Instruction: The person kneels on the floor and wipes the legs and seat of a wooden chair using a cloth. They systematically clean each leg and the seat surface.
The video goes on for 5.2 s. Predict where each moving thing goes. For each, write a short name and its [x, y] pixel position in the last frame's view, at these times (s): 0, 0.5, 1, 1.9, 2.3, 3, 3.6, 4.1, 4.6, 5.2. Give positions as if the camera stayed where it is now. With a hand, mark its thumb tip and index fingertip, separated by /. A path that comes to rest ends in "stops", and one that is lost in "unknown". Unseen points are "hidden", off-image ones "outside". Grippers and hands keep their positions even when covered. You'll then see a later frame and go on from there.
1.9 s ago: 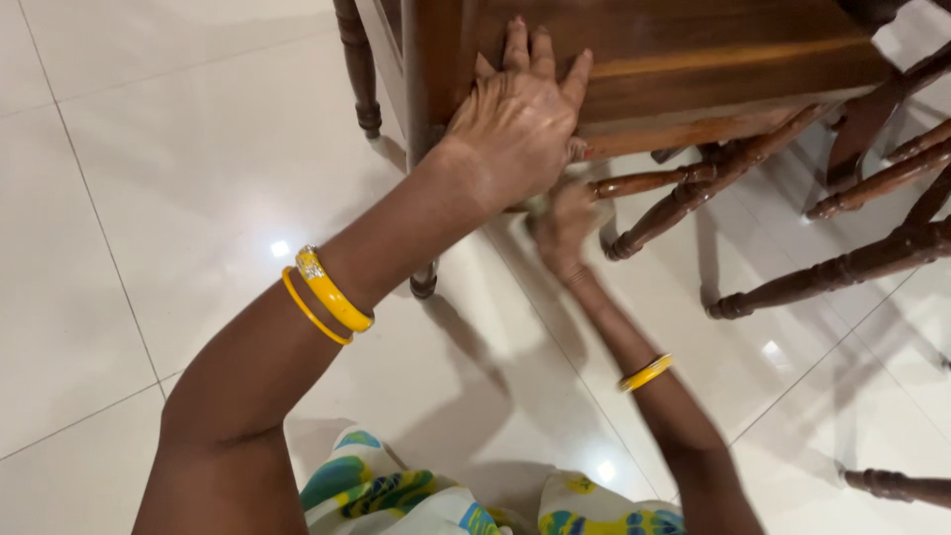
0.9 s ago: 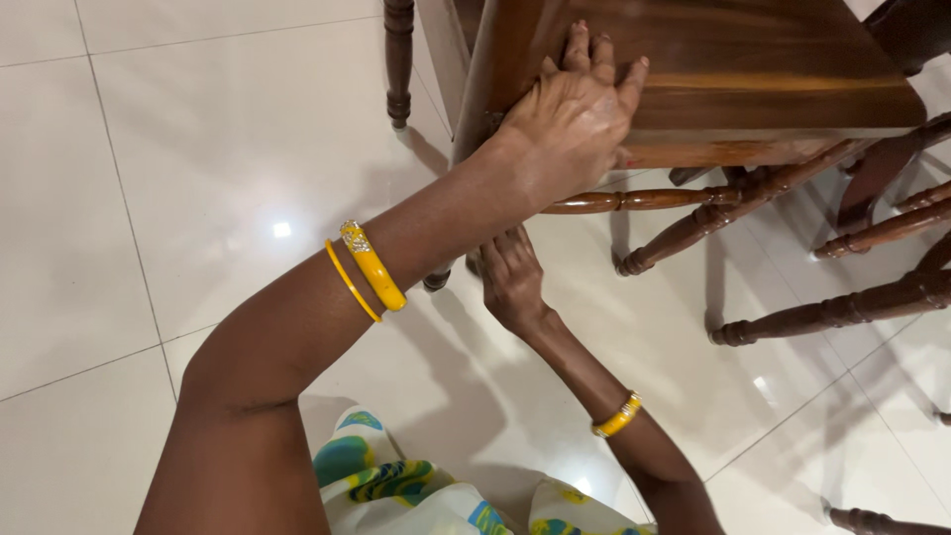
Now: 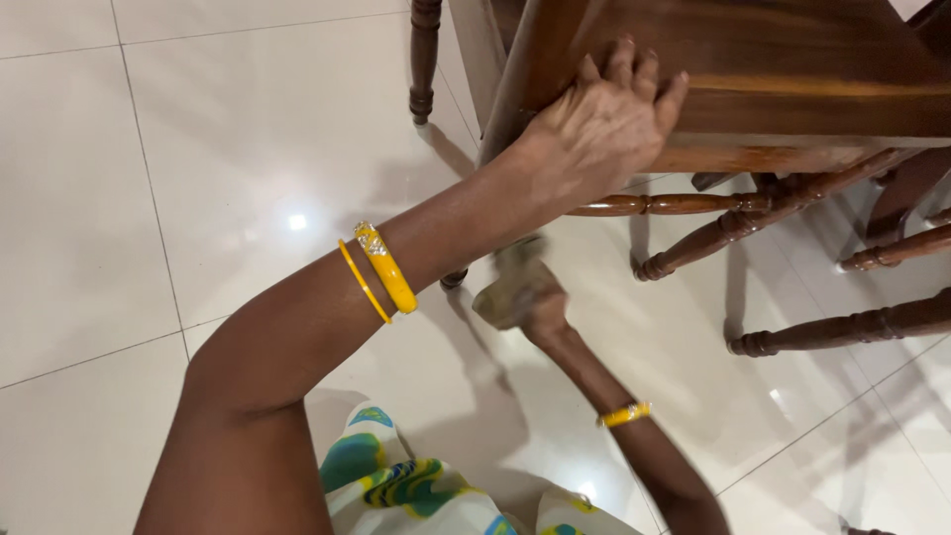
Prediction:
beige cleaning cloth: [511, 288] [470, 288] [443, 293] [459, 301] [457, 333] [453, 340] [468, 346] [468, 322] [441, 323] [485, 301]
left hand: [619, 121]/[674, 64] [639, 128]/[678, 85] [639, 117]/[679, 78] [456, 209]/[476, 228] [463, 201]/[462, 246] [480, 215]/[483, 242] [473, 210]/[481, 245] [471, 207]/[488, 240] [476, 228]/[480, 225] [466, 208]/[465, 238]
right hand: [514, 282]/[507, 264] [476, 206]/[465, 210] [472, 260]/[470, 254] [477, 252]/[453, 251] [481, 311]/[471, 311] [477, 311]/[467, 301] [423, 310]/[420, 294] [460, 332]/[447, 316] [442, 309]/[438, 294] [482, 337]/[471, 312]

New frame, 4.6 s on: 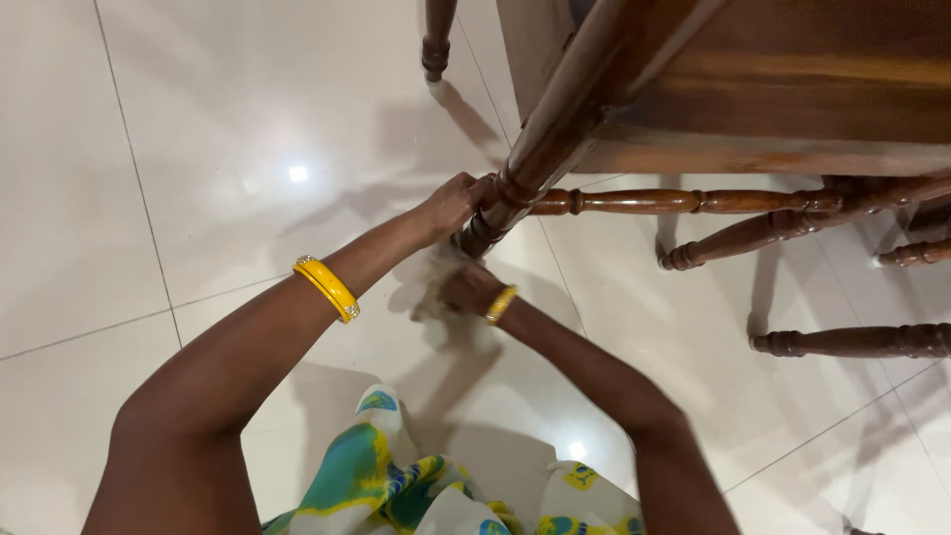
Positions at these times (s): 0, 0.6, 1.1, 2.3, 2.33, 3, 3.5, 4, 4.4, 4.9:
beige cleaning cloth: [441, 294] [488, 276] [446, 290] [457, 273] [463, 276] [506, 259] [555, 269] [752, 200] [780, 209] [707, 258]
left hand: [484, 197]/[489, 193] [475, 174]/[472, 206] [433, 166]/[443, 191] [427, 211]/[432, 197] [428, 209]/[434, 197] [443, 211]/[456, 192] [526, 331]/[522, 271] [590, 252]/[646, 212] [608, 227]/[647, 191] [621, 236]/[632, 193]
right hand: [443, 279]/[440, 263] [482, 314]/[472, 287] [466, 280]/[450, 263] [488, 261]/[486, 245] [492, 266]/[491, 249] [511, 195]/[504, 179] [599, 256]/[621, 233] [682, 189]/[686, 189] [726, 205]/[764, 189] [818, 244]/[819, 233]

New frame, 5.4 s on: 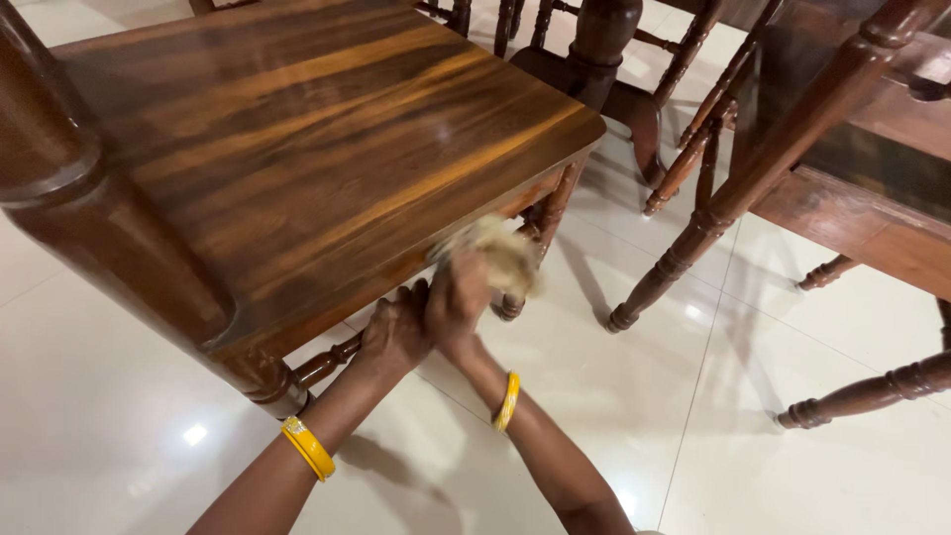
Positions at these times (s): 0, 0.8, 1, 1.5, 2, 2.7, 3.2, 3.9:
beige cleaning cloth: [502, 256] [557, 214] [569, 210] [568, 209] [571, 207] [494, 323] [395, 414] [376, 364]
wooden chair with striped seat: [319, 156] [319, 156] [319, 156] [314, 151] [325, 153] [211, 179] [177, 220] [186, 246]
left hand: [435, 318]/[427, 284] [436, 322]/[431, 278] [440, 318]/[437, 271] [378, 279]/[412, 269] [367, 269]/[393, 272] [6, 280]/[57, 300] outside [354, 410]/[281, 359]
right hand: [455, 261]/[459, 242] [593, 133]/[593, 117] [592, 111]/[588, 110] [577, 107]/[584, 131] [592, 107]/[599, 133] [507, 201]/[496, 217] [408, 301]/[399, 298] [395, 345]/[383, 318]

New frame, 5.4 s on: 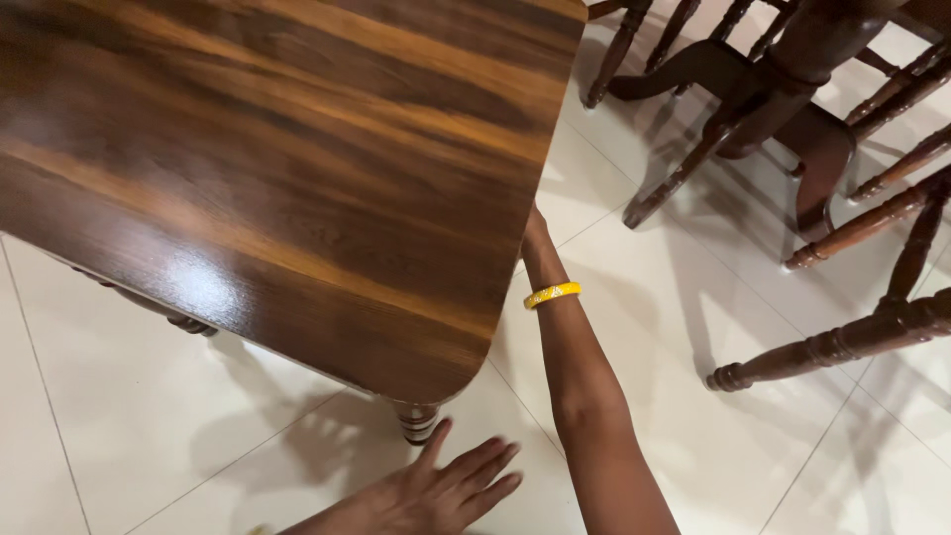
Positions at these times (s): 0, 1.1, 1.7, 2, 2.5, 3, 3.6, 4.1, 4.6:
beige cleaning cloth: hidden hidden hidden [501, 309] [480, 360] [530, 221] [497, 314] [512, 215] [570, 68]
left hand: [472, 503]/[505, 469] [434, 411]/[432, 414] [488, 449]/[491, 441] [521, 453]/[535, 421] [489, 328]/[489, 226] [486, 329]/[491, 240] [490, 301]/[467, 156] [446, 288]/[453, 181] [455, 302]/[453, 174]
right hand: [497, 186]/[491, 181] [524, 194]/[493, 187] [489, 281]/[470, 278] [498, 322]/[489, 311] [497, 210]/[481, 199] [582, 74]/[555, 65] [534, 288]/[508, 276] [502, 181]/[514, 187] [558, 28]/[565, 37]

